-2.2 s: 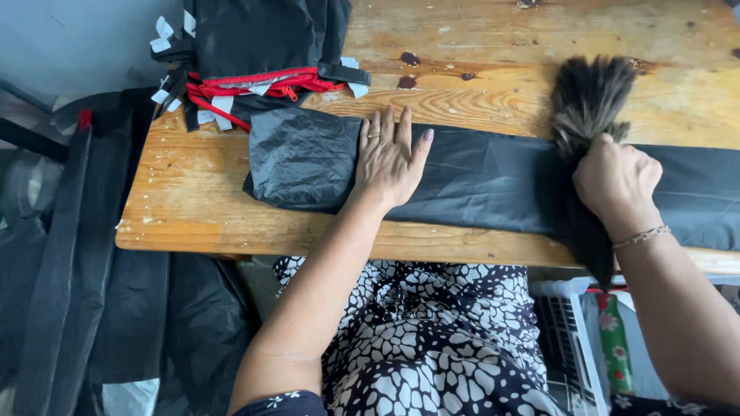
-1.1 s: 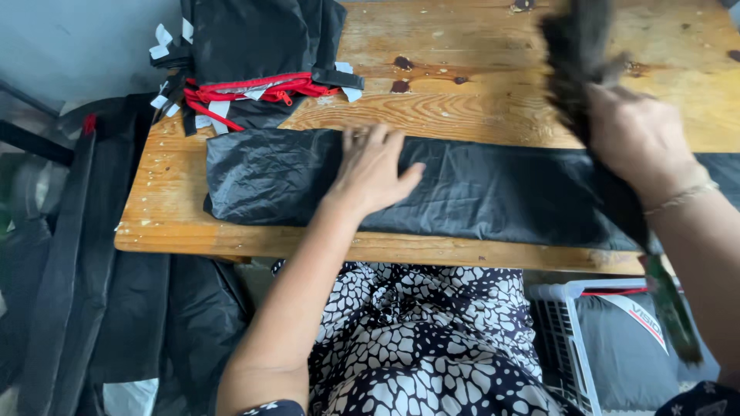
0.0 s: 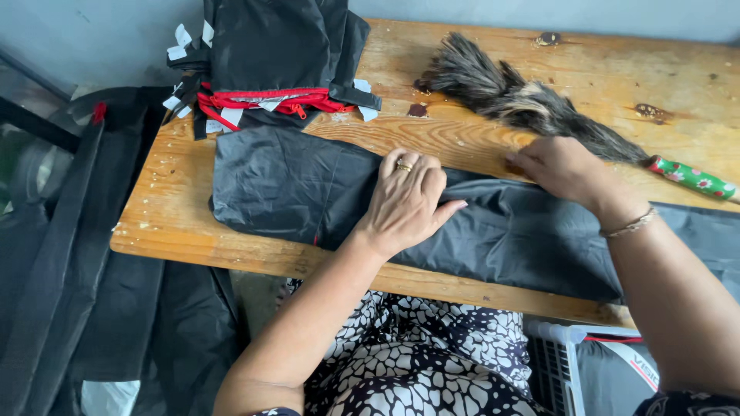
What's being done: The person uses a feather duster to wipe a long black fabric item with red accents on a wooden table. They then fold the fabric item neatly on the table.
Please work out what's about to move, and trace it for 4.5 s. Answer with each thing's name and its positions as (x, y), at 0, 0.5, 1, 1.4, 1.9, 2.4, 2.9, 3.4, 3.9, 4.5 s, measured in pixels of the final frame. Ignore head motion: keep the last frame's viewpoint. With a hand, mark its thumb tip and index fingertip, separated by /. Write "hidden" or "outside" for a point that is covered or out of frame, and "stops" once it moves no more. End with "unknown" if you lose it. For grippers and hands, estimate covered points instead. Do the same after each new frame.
feather duster with green handle: (555, 118) (555, 118) (555, 118) (555, 118) (555, 118) (555, 118) (555, 118) (537, 98) (621, 52) (490, 226)
long black fabric cover with red accents: (520, 231) (534, 247) (543, 201) (536, 224) (544, 260) (537, 253) (512, 223) (494, 211) (497, 228) (520, 231)
left hand: (468, 200)/(436, 184) (463, 210)/(456, 231) (457, 242)/(469, 251) (433, 255)/(447, 263) (409, 298)/(430, 239) (413, 293)/(419, 236) (402, 304)/(408, 233) (413, 169)/(385, 130) (429, 188)/(397, 157) (442, 167)/(427, 136)
right hand: (508, 157)/(536, 179) (533, 211)/(529, 206) (565, 160)/(583, 135) (574, 240)/(585, 216) (559, 303)/(551, 274) (555, 246)/(571, 206) (516, 216)/(529, 173) (541, 121)/(550, 83) (633, 59)/(630, 7) (474, 214)/(473, 183)

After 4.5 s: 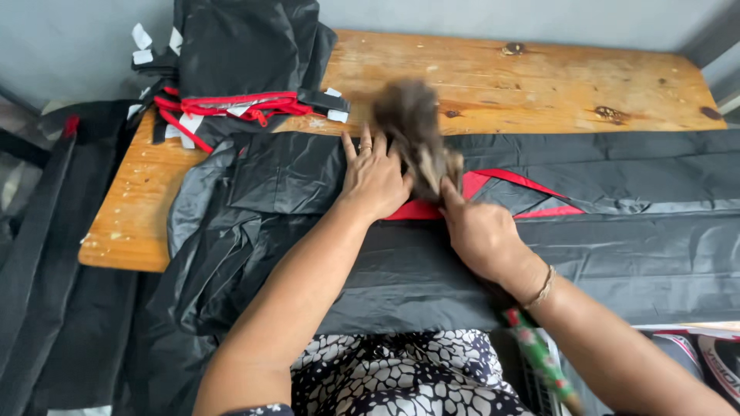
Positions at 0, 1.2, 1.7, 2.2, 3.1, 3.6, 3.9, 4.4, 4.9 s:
feather duster with green handle: (462, 225) (547, 221) (581, 218) (480, 220) (569, 205) (660, 231) (577, 225) (473, 232) (494, 222)
long black fabric cover with red accents: (491, 229) (476, 231) (470, 231) (465, 231) (471, 230) (484, 232) (478, 232) stops
left hand: (414, 169)/(399, 141) (423, 195)/(430, 152) (416, 164)/(406, 127) (394, 143)/(379, 111) (435, 188)/(422, 148) (434, 189)/(423, 148) (431, 188)/(421, 149) (425, 169)/(418, 133) (412, 149)/(403, 128)
right hand: (447, 215)/(445, 185) (549, 209)/(543, 175) (582, 193)/(589, 183) (478, 208)/(475, 187) (575, 187)/(575, 178) (661, 218)/(660, 212) (568, 210)/(571, 197) (468, 213)/(465, 200) (488, 215)/(495, 179)

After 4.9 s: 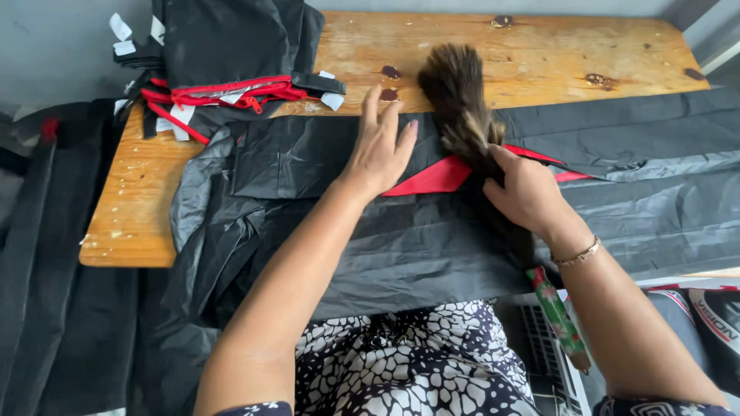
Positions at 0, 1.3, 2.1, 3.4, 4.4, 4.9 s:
feather duster with green handle: (497, 191) (425, 250) (469, 226) (498, 74) (478, 76) (478, 76)
long black fabric cover with red accents: (480, 202) (482, 203) (477, 201) (466, 195) (471, 199) (475, 194)
left hand: (414, 123)/(401, 103) (385, 216)/(367, 168) (382, 199)/(361, 148) (407, 190)/(392, 179) (401, 187)/(392, 171) (404, 187)/(386, 192)
right hand: (489, 186)/(493, 151) (425, 262)/(417, 226) (464, 237)/(463, 201) (503, 90)/(480, 68) (452, 130)/(464, 114) (475, 126)/(495, 112)

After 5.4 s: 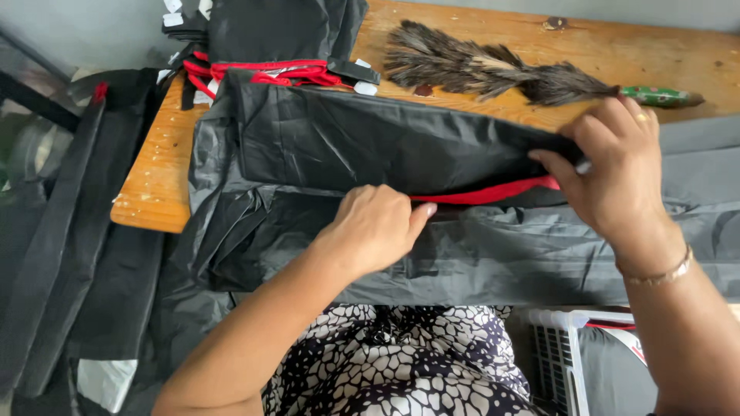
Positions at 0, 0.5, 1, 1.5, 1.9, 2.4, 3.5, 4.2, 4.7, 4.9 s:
long black fabric cover with red accents: (497, 208) (508, 230) (504, 214) (505, 212) (463, 206) (460, 208) (445, 209) (400, 203) stops
left hand: (433, 205)/(391, 234) (412, 269)/(391, 258) (445, 269)/(430, 298) (455, 200)/(446, 157) (391, 192)/(390, 149) (476, 260)/(486, 180) (532, 237)/(479, 215) (522, 191)/(508, 148) (528, 229)/(522, 164) (523, 227)/(518, 163)
right hand: (531, 149)/(569, 144) (531, 276)/(523, 252) (520, 258)/(518, 239) (442, 217)/(465, 176) (617, 193)/(659, 164) (541, 286)/(534, 214) (627, 257)/(628, 203) (615, 248)/(622, 188) (556, 198)/(594, 149) (530, 197)/(551, 153)

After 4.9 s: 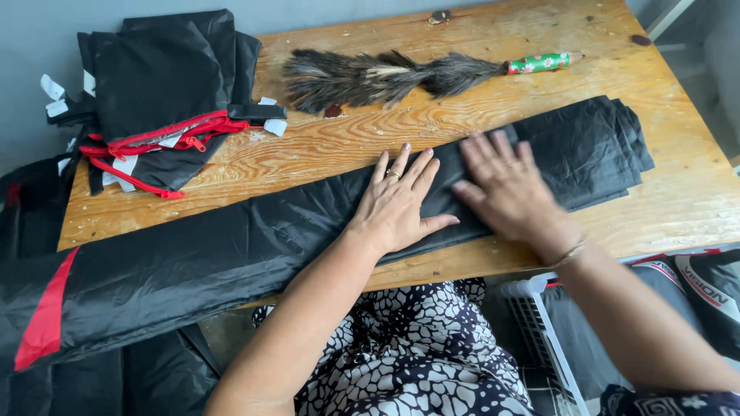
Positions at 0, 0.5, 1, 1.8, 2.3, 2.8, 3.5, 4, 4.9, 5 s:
feather duster with green handle: (423, 75) (423, 74) (504, 97) (470, 181) (542, 169) (621, 159) (581, 149) (576, 156) (435, 202) (455, 186)
long black fabric cover with red accents: (335, 226) (341, 222) (327, 231) (320, 232) (323, 234) (324, 232) (322, 231) (320, 233) (326, 231) (325, 228)
left hand: (455, 220)/(436, 160) (452, 195)/(409, 140) (454, 207)/(391, 141) (453, 219)/(395, 143) (458, 215)/(397, 141) (458, 216)/(399, 140) (456, 217)/(400, 142) (458, 234)/(401, 139) (454, 220)/(418, 162) (455, 223)/(420, 174)
right hand: (455, 189)/(463, 142) (451, 90)/(442, 44) (494, 97)/(470, 63) (466, 187)/(461, 171) (540, 153)/(528, 137) (617, 150)/(615, 151) (579, 145)/(580, 151) (558, 150)/(566, 146) (434, 213)/(428, 198) (448, 199)/(448, 183)

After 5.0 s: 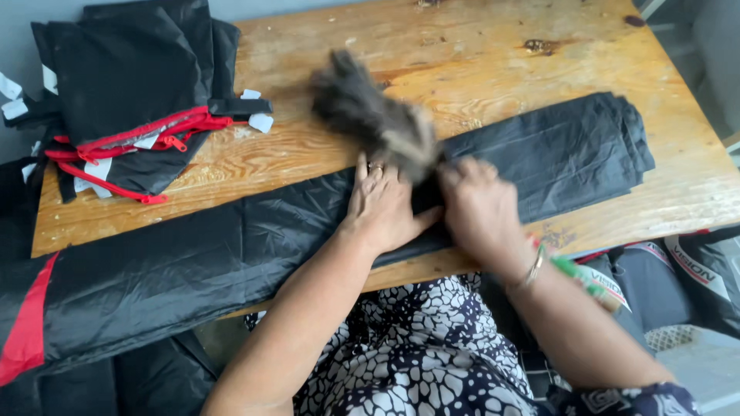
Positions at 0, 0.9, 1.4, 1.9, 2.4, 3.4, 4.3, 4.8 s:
feather duster with green handle: (451, 179) (564, 140) (599, 136) (558, 158) (474, 188) (469, 180) (380, 205) (443, 179)
long black fabric cover with red accents: (318, 228) (321, 228) (322, 227) (323, 229) (324, 229) (412, 194) (387, 197) (382, 200)
left hand: (452, 218)/(414, 167) (451, 206)/(406, 142) (450, 208)/(406, 144) (451, 206)/(407, 144) (449, 211)/(397, 146) (397, 185)/(349, 140) (368, 189)/(323, 136) (376, 187)/(327, 136)
right hand: (445, 193)/(443, 176) (564, 136)/(554, 131) (599, 153)/(584, 136) (562, 157)/(542, 143) (473, 193)/(460, 182) (466, 176)/(465, 175) (388, 218)/(382, 206) (442, 184)/(442, 177)

